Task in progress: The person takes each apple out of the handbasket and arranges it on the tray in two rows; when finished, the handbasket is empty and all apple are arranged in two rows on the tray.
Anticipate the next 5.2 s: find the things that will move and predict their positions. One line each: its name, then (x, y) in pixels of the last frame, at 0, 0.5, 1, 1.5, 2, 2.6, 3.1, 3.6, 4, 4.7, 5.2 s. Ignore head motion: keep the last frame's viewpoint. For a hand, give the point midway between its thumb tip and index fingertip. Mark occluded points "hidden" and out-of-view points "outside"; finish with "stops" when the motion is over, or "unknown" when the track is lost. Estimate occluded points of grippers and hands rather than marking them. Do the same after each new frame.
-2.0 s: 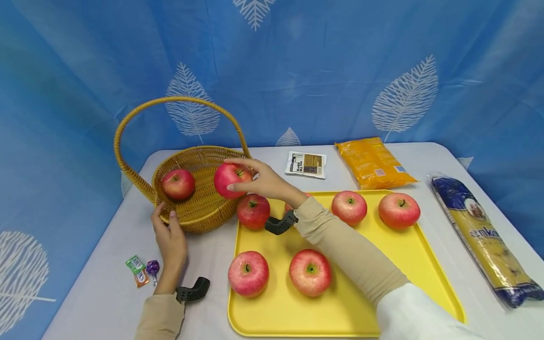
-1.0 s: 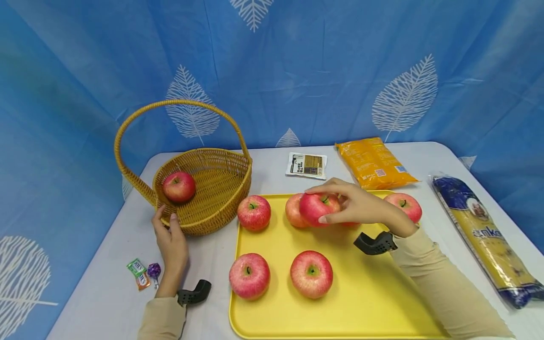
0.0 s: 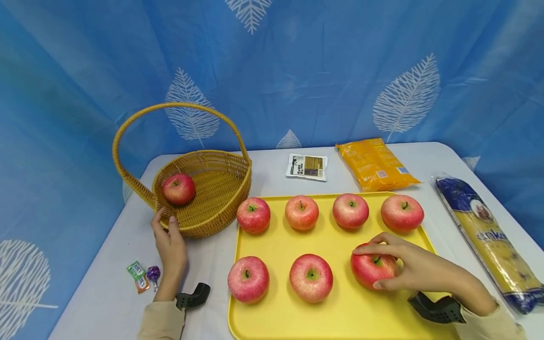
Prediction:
red apple: (374, 266) (370, 273) (371, 277) (368, 270) stops
right hand: (367, 271) (364, 273) (368, 273) (377, 266) (386, 241) (361, 210) (291, 214) (243, 208) (217, 195) (188, 184) (182, 174)

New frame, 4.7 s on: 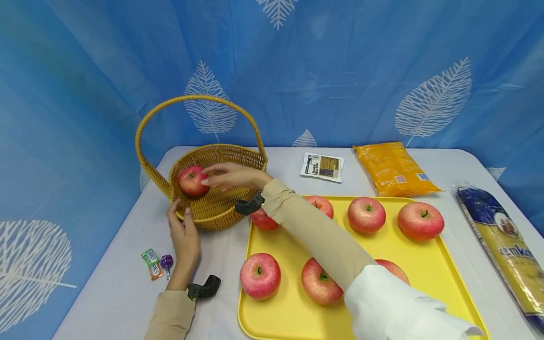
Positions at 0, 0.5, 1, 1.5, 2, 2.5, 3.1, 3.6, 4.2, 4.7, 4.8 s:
red apple: (194, 181) (194, 181) (194, 181) (194, 181) (195, 181) (195, 184) (197, 188) (197, 193) (198, 197) (200, 194) (202, 193)
right hand: (205, 179) (199, 168) (189, 155) (199, 162) (196, 167) (197, 174) (194, 180) (189, 189) (188, 194) (193, 188) (195, 187)

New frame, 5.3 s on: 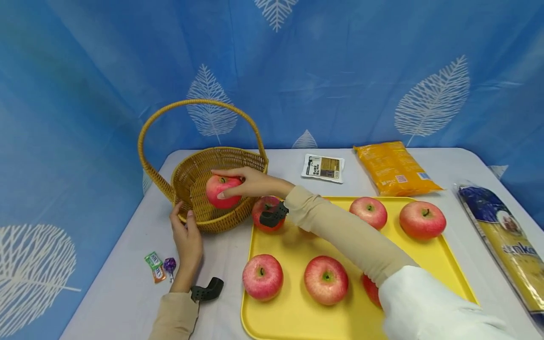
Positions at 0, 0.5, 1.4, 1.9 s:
red apple: (224, 191) (281, 187) (427, 238) (454, 280)
right hand: (217, 183) (275, 184) (427, 237) (453, 278)

